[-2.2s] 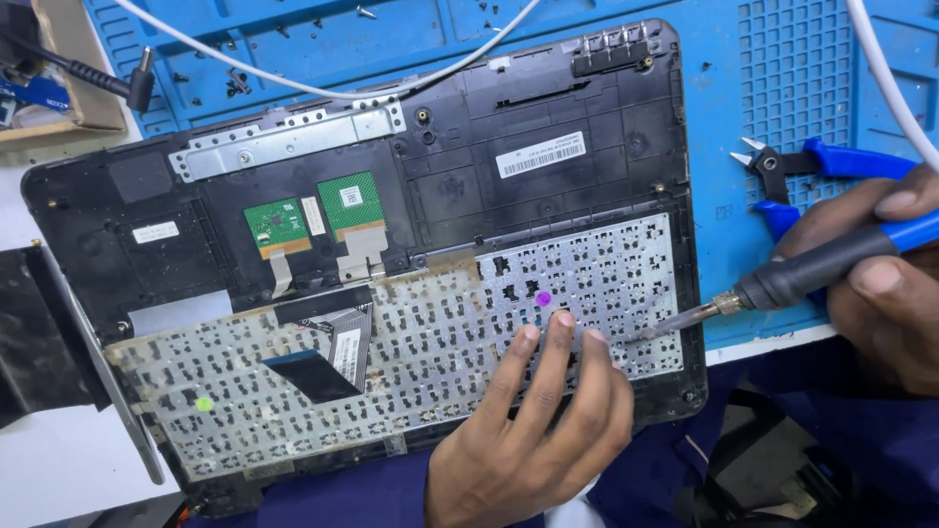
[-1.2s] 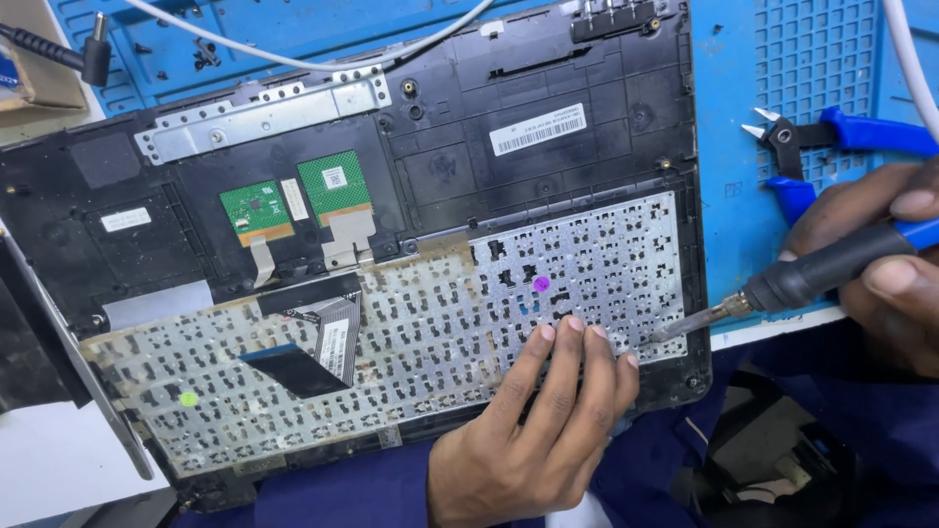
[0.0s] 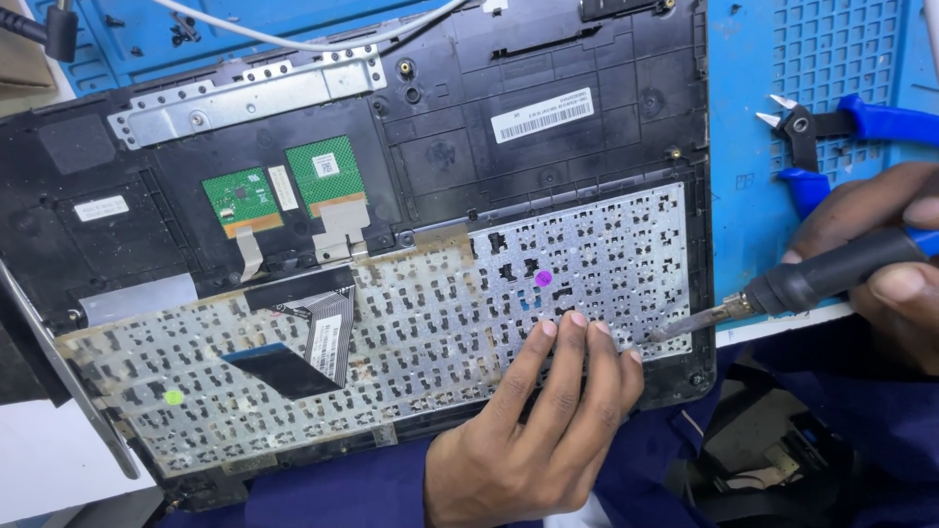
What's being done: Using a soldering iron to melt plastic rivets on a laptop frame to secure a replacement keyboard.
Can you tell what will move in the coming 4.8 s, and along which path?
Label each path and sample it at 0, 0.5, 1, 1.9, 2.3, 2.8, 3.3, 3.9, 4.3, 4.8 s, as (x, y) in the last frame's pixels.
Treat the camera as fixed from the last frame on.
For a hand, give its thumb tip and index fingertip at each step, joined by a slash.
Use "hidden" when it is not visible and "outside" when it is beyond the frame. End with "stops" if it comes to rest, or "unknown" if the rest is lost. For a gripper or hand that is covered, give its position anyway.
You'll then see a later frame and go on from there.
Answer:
blue and black soldering iron: (830, 271) (830, 269) (831, 266) (830, 269) (832, 275) (878, 266) (916, 245) (879, 259) stops
left hand: (645, 379)/(620, 347) (642, 374)/(616, 346) (644, 375)/(619, 345) (636, 381)/(615, 351) (637, 382)/(616, 352) (626, 395)/(636, 355) (625, 403)/(639, 365) (635, 431)/(626, 396) (632, 428)/(632, 383) (633, 424)/(634, 370)
right hand: (878, 279)/(887, 214) (847, 272)/(798, 249) (844, 275)/(801, 258) (862, 273)/(842, 238) (879, 274)/(883, 217) (936, 253)/(937, 203) outside (886, 253)/(885, 215) (881, 264)/(916, 202) (889, 266)/(914, 203)

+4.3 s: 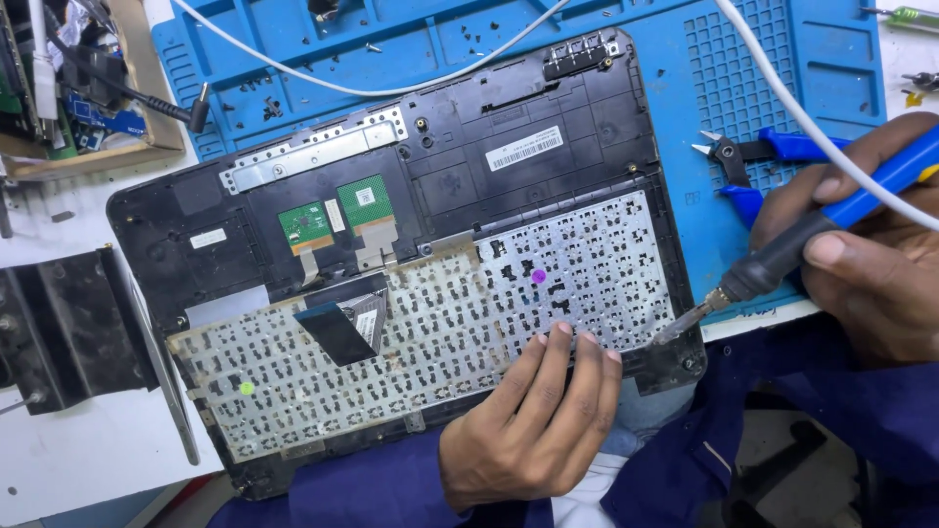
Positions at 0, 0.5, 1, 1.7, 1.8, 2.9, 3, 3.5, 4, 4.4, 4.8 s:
blue and black soldering iron: (801, 239) (800, 242) (797, 251) (837, 400) outside outside outside outside (838, 212) (878, 207) (895, 217)
left hand: (616, 391)/(614, 355) (620, 392)/(618, 349) (621, 399)/(619, 355) (611, 399)/(613, 374) (614, 401)/(613, 378) (600, 380)/(618, 364) (587, 390)/(626, 372) (597, 395)/(618, 380) (621, 401)/(629, 372) (650, 441)/(646, 403) (679, 457)/(684, 420)
right hand: (800, 240)/(818, 190) (806, 241)/(815, 190) (791, 262)/(796, 217) (836, 410)/(808, 318) outside/(760, 485) outside outside (935, 352)/(908, 291) (856, 208)/(824, 187) (884, 208)/(849, 194) (914, 206)/(873, 192)

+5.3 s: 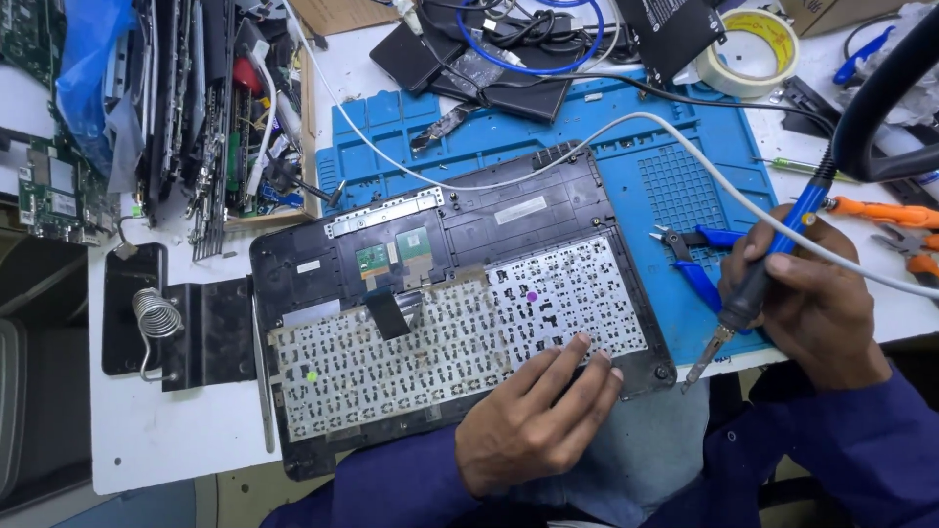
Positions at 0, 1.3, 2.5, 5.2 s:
blue and black soldering iron: (766, 265) (730, 303) (729, 326) (700, 286)
left hand: (612, 395)/(619, 375) (589, 391)/(595, 363) (582, 388)/(591, 358) (565, 383)/(569, 356)
right hand: (770, 261)/(751, 256) (725, 306)/(734, 279) (730, 319)/(732, 310) (696, 281)/(704, 257)

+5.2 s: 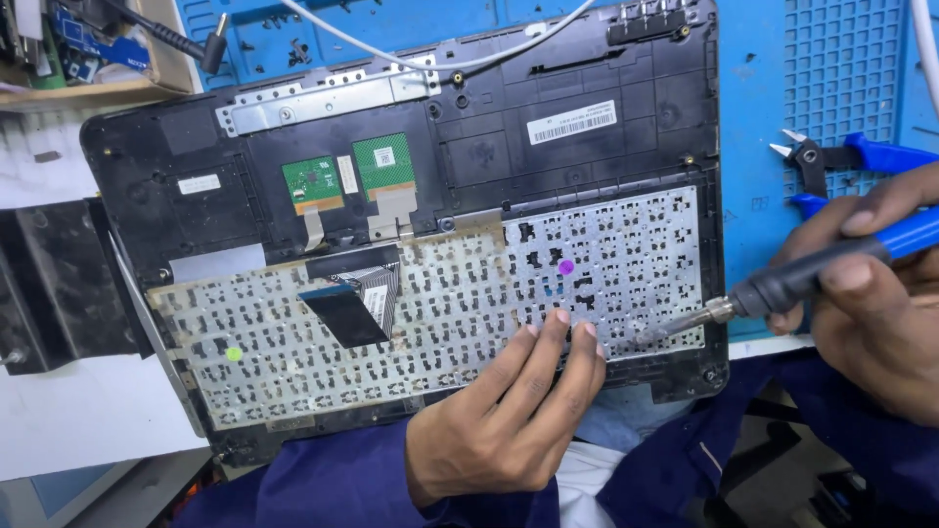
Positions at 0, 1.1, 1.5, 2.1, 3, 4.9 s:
blue and black soldering iron: (825, 268) (801, 290) (800, 289) (807, 294) (804, 299) outside
left hand: (595, 394)/(602, 349) (597, 374)/(591, 344) (597, 375)/(592, 346) (597, 382)/(594, 350) (590, 379)/(589, 346) unknown
right hand: (827, 263)/(846, 220) (802, 299)/(813, 250) (806, 291)/(818, 259) (810, 295)/(819, 260) (804, 305)/(778, 289) outside

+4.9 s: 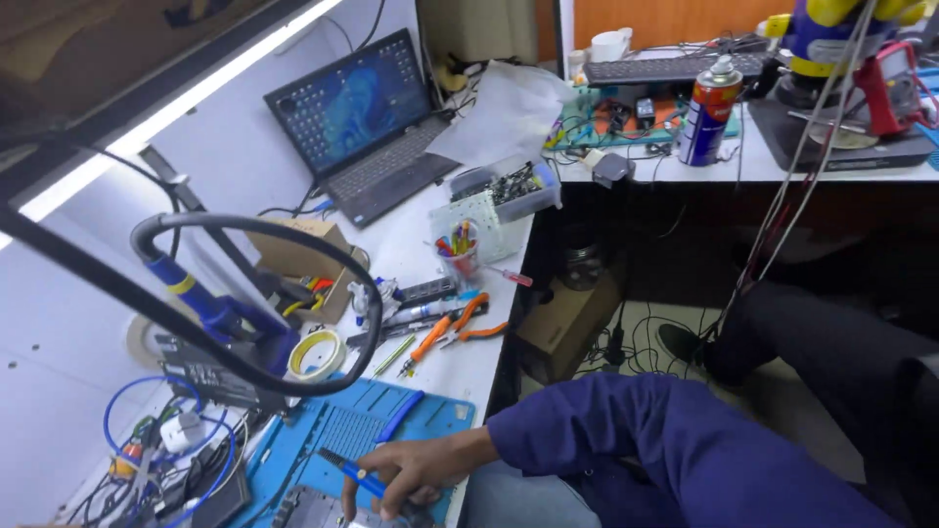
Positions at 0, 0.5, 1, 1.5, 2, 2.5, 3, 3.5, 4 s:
blue and black soldering iron: (367, 483) (380, 471) (380, 485) (395, 509) (386, 503) (373, 500) (393, 467) (389, 479) (397, 472)
right hand: (379, 505)/(349, 509) (394, 491)/(362, 492) (374, 510)/(348, 503) (383, 527)/(357, 514) (382, 525)/(355, 511) (368, 505)/(368, 494) (386, 474)/(391, 450) (386, 481)/(385, 460) (393, 476)/(393, 454)

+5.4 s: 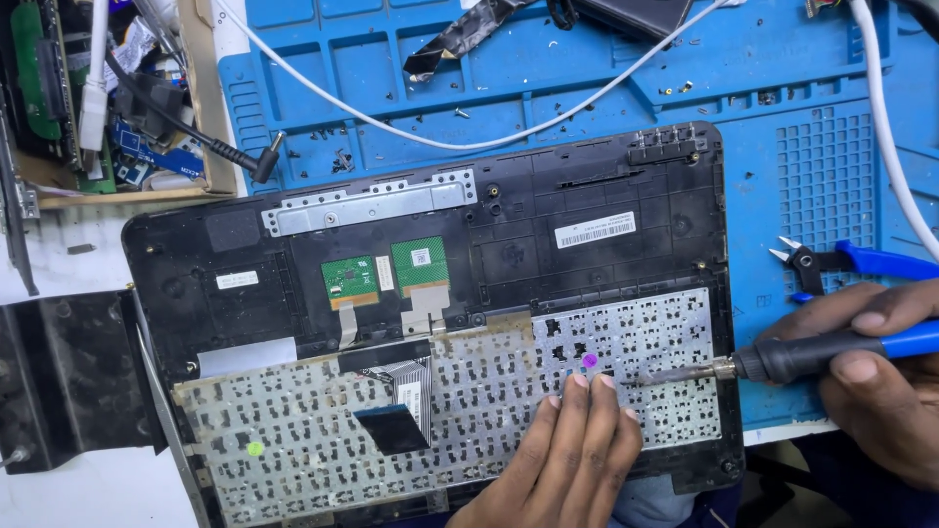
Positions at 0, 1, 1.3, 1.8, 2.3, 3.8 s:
blue and black soldering iron: (836, 352) (837, 358) (835, 360) (838, 359) (900, 358) (850, 355)
left hand: (624, 462)/(625, 410) (626, 458)/(627, 410) (626, 459)/(626, 410) (629, 461)/(627, 411) (619, 438)/(628, 393) (643, 462)/(641, 421)
right hand: (829, 353)/(828, 329) (853, 363)/(873, 331) (854, 366)/(871, 330) (862, 360)/(874, 325) (930, 348)/(918, 322) (858, 349)/(883, 328)

